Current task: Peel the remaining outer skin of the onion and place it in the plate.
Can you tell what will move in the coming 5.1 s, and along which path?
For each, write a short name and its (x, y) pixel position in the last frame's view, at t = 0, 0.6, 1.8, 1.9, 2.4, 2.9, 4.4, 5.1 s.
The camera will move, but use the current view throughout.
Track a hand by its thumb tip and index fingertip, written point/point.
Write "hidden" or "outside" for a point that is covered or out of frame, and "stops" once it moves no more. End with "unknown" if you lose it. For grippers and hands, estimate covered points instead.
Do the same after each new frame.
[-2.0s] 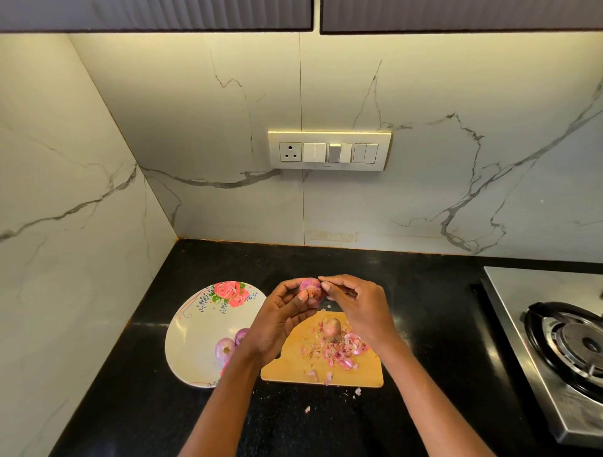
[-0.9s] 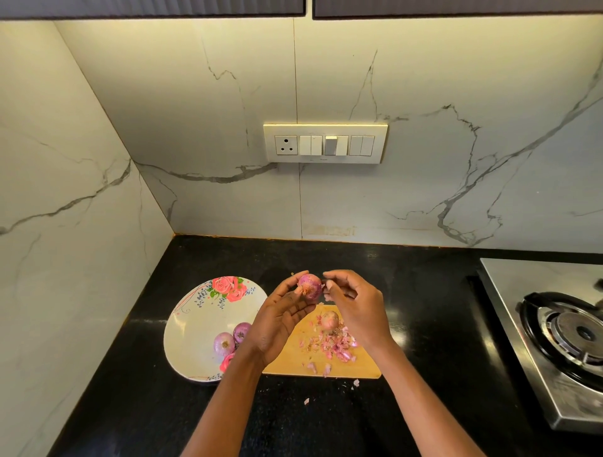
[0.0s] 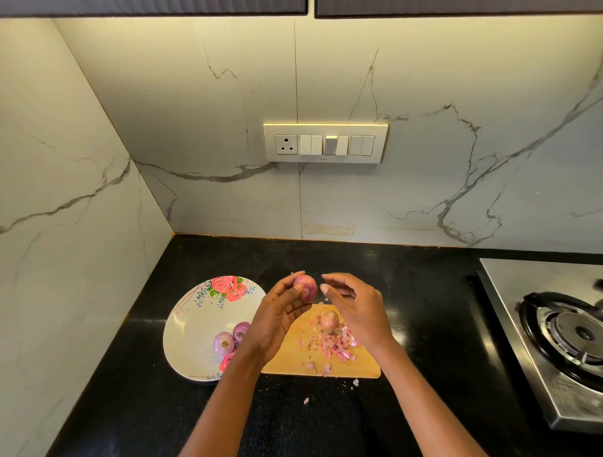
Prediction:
partly peeled red onion: (305, 287) (313, 289) (309, 289) (309, 290) (311, 294) (311, 293) (311, 299) (311, 294)
left hand: (303, 289)/(305, 277) (310, 296)/(310, 279) (309, 294)/(308, 279) (310, 293)/(309, 280) (313, 297)/(310, 281) (313, 298)/(310, 283) (313, 306)/(313, 283) (313, 301)/(312, 279)
right hand: (325, 289)/(323, 278) (325, 292)/(325, 282) (317, 301)/(316, 280) (319, 301)/(318, 280) (320, 301)/(326, 283) (321, 294)/(321, 281) (321, 300)/(320, 292) (322, 299)/(323, 286)

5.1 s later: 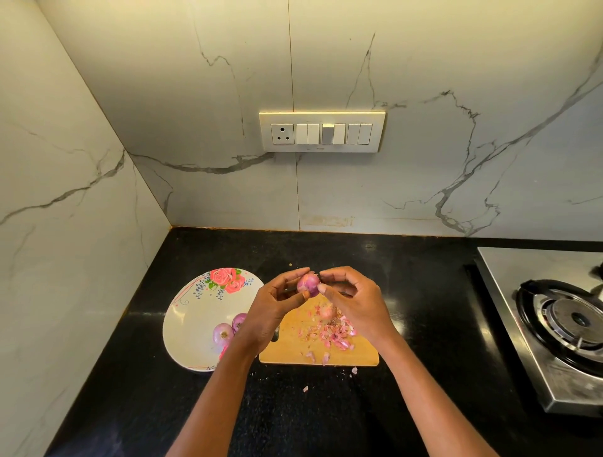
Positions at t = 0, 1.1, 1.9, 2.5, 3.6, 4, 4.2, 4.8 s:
right hand: (320, 289)/(321, 275) (334, 279)/(330, 276) (324, 284)/(321, 277) (330, 281)/(332, 273) (317, 286)/(315, 267) (322, 282)/(319, 267) (322, 282)/(320, 267) (326, 275)/(320, 275)

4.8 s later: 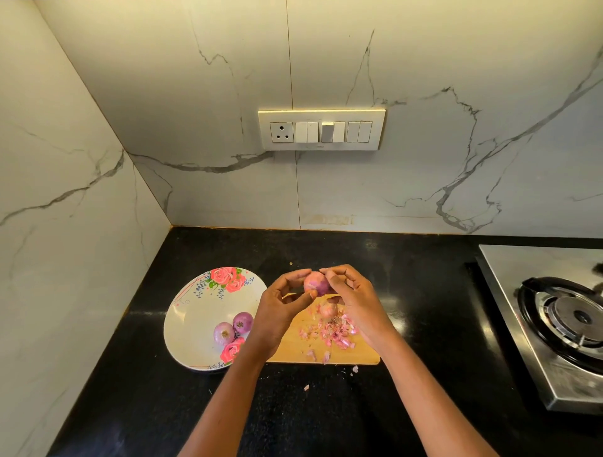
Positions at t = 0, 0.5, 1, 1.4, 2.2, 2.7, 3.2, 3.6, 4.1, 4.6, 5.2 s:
right hand: (326, 274)/(321, 274) (323, 282)/(321, 278) (339, 270)/(337, 269) (320, 284)/(316, 272) (327, 284)/(323, 276) (333, 285)/(323, 284) (330, 286)/(322, 280) (334, 282)/(326, 280) (322, 289)/(320, 281) stops

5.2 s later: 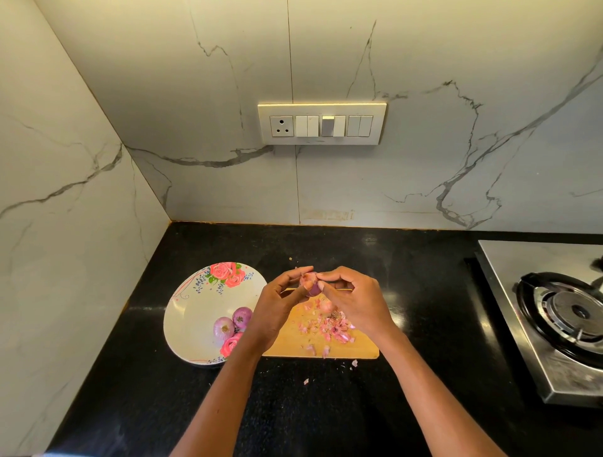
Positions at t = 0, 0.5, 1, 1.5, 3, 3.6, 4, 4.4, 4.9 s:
right hand: (321, 286)/(317, 277) (326, 282)/(322, 275) (327, 283)/(324, 277) (325, 286)/(321, 277) (334, 274)/(330, 268) (326, 283)/(323, 278) (322, 279)/(320, 269) (328, 284)/(324, 277) (324, 282)/(323, 276)

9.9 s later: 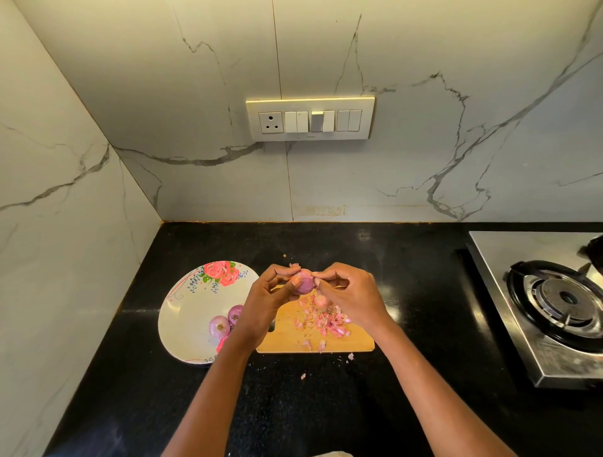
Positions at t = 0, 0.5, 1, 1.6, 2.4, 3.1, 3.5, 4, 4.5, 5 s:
right hand: (316, 283)/(314, 277) (314, 282)/(318, 263) (325, 270)/(330, 253) (315, 278)/(312, 271) (317, 281)/(316, 277) (316, 276)/(322, 267) (319, 276)/(318, 268) (316, 280)/(322, 272) (314, 277)/(317, 268) (319, 278)/(322, 272)

